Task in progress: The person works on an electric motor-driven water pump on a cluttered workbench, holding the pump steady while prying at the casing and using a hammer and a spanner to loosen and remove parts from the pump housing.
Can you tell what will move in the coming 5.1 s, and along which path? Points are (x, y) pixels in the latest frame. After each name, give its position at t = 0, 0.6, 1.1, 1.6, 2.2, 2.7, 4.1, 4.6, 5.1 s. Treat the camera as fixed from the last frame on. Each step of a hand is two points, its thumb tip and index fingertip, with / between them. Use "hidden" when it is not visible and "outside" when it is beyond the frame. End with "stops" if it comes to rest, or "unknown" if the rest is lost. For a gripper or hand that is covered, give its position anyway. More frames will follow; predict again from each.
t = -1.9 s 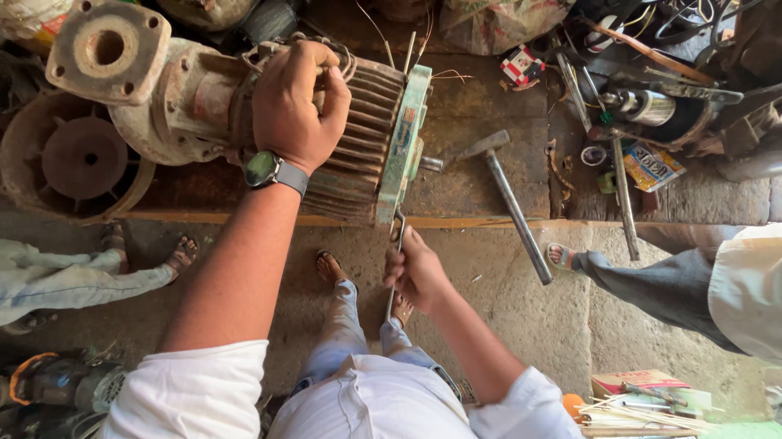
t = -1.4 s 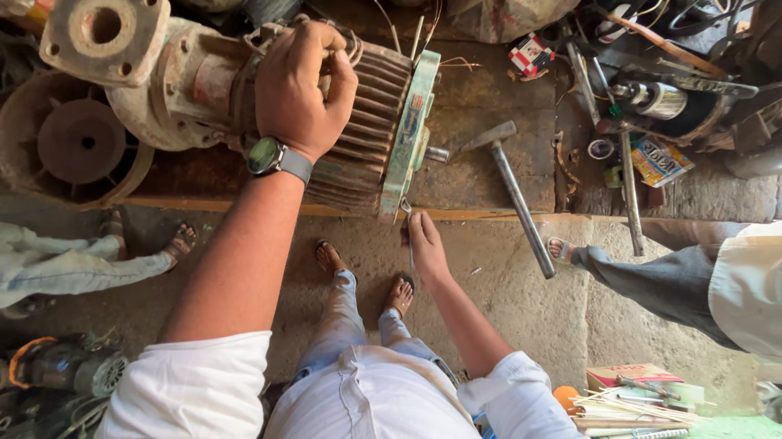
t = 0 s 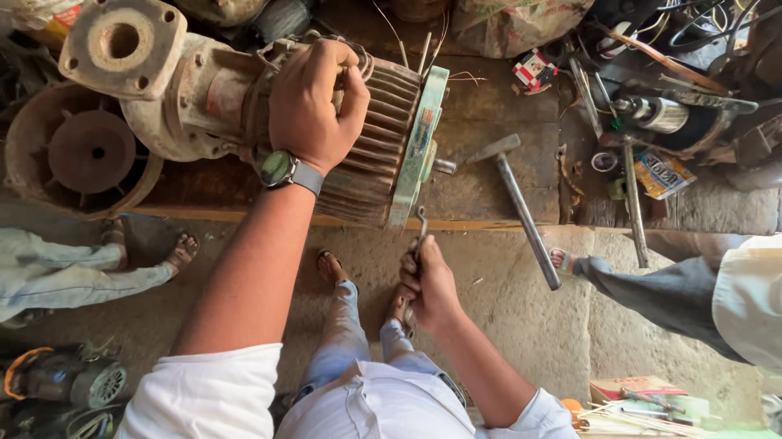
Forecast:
right hand: (428, 233)/(410, 245) (414, 220)/(400, 238) (421, 227)/(410, 249) (413, 227)/(399, 246) (420, 227)/(408, 251) (415, 216)/(404, 245) (418, 229)/(404, 255) (407, 246)/(394, 271) (406, 257)/(399, 289)

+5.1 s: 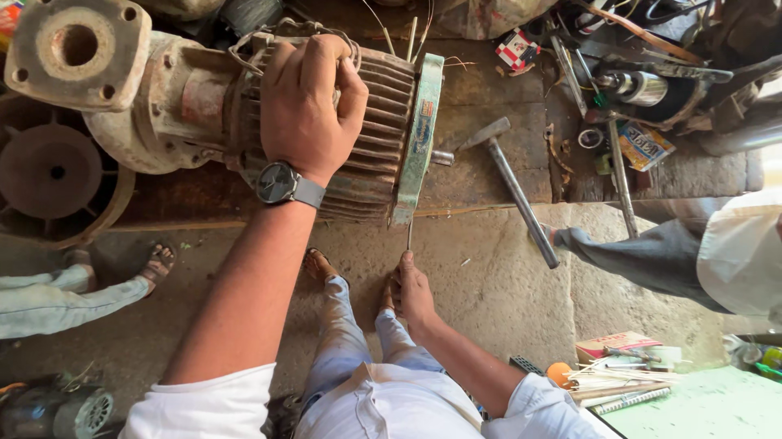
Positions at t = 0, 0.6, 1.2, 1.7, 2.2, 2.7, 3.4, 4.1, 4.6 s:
steel ring spanner: (406, 268) (411, 257) (539, 135) (511, 0) (485, 96) (479, 97) (481, 102) stops
left hand: (350, 58)/(345, 53) (359, 59)/(354, 53) (369, 70)/(360, 52) (366, 66)/(360, 53) (358, 61)/(354, 50) stops
right hand: (406, 249)/(401, 282) (423, 231)/(406, 251) (491, 138)/(490, 115) (481, 72)/(463, 64) (463, 97)/(460, 85) (449, 104)/(445, 65) (446, 93)/(447, 75) (442, 98)/(446, 81) (449, 102)/(446, 74)

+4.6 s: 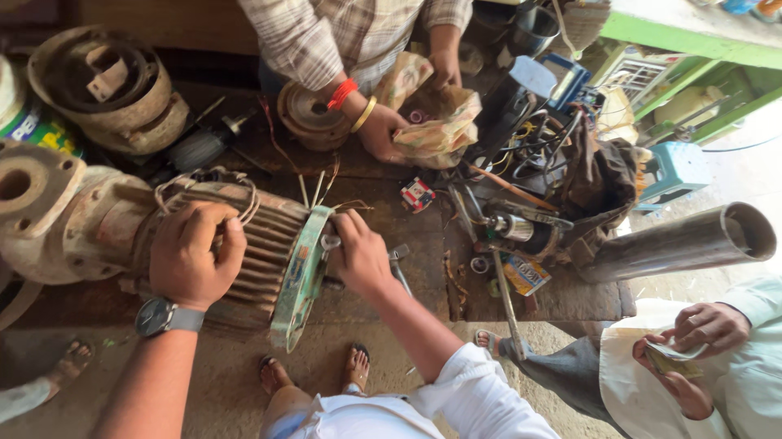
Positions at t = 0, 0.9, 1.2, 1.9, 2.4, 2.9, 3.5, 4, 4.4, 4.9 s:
steel ring spanner: (364, 248) (364, 246) (361, 244) (361, 244) (359, 245) (365, 243) (391, 222) (375, 179) (365, 207) (370, 165)
right hand: (337, 242)/(334, 221) (340, 234)/(335, 217) (336, 231)/(331, 217) (335, 225)/(332, 218) (339, 230)/(333, 217) (344, 233)/(342, 221) (351, 238)/(355, 223) (355, 224)/(339, 219) (334, 223)/(340, 200) (349, 225)/(339, 204)

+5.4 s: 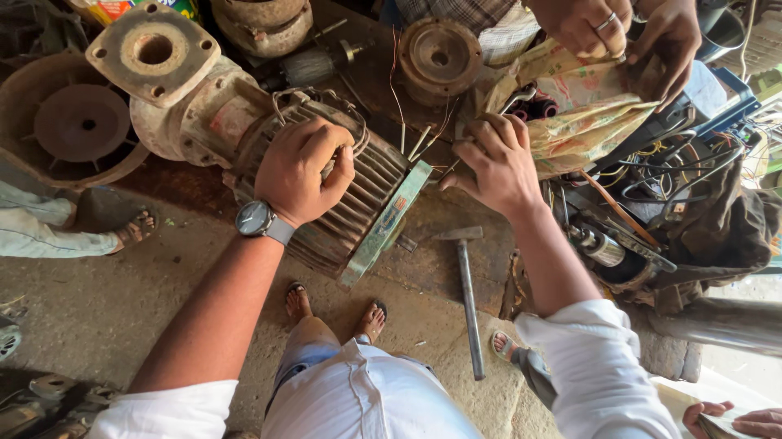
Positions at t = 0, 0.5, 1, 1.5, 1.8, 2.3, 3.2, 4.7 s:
steel ring spanner: (484, 138) (469, 144) (464, 188) (490, 141) (500, 162) (483, 143) (478, 175) (491, 132)
right hand: (443, 185)/(457, 150) (438, 182)/(452, 147) (436, 202)/(453, 173) (452, 208)/(463, 175) (453, 237)/(467, 205) (458, 163)/(452, 162) (442, 208)/(464, 176) (447, 184)/(467, 154)

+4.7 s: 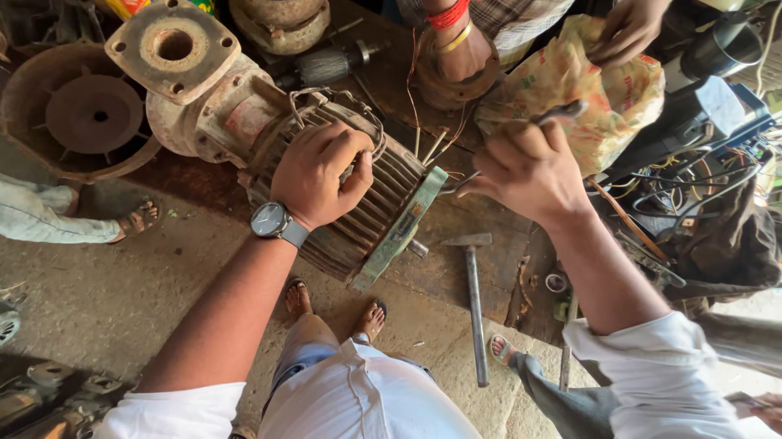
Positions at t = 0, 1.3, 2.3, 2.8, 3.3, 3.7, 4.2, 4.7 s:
steel ring spanner: (511, 143) (494, 141) (477, 161) (499, 167) (492, 147) (485, 153) (492, 154) (495, 149)
right hand: (463, 193)/(485, 163) (466, 158)/(493, 137) (469, 168)/(474, 154) (489, 189)/(501, 162) (496, 154)/(502, 155) (482, 162)/(493, 150) (482, 171)/(497, 155) (508, 130)/(535, 129)

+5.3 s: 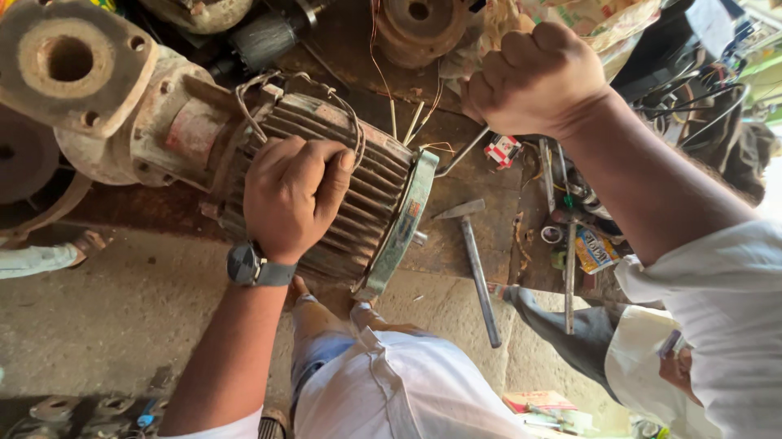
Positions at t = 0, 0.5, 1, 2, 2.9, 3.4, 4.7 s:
steel ring spanner: (483, 133) (467, 127) (442, 261) (362, 292) (452, 289) (531, 227) (531, 227)
metal-handled hammer: (477, 267) (477, 267) (477, 267) (477, 267) (477, 267) (475, 266) (455, 269)
left hand: (350, 150)/(340, 156) (346, 151)/(335, 154) (349, 149)/(340, 147) (368, 161)/(354, 157) (361, 162)/(351, 158) (361, 154)/(348, 154) (356, 154)/(344, 154)
right hand: (487, 85)/(514, 96) (473, 94)/(477, 91) (450, 269)/(455, 273) (369, 277)/(351, 291) (451, 288)/(445, 285) (464, 252)/(486, 243) (450, 265)/(457, 252)

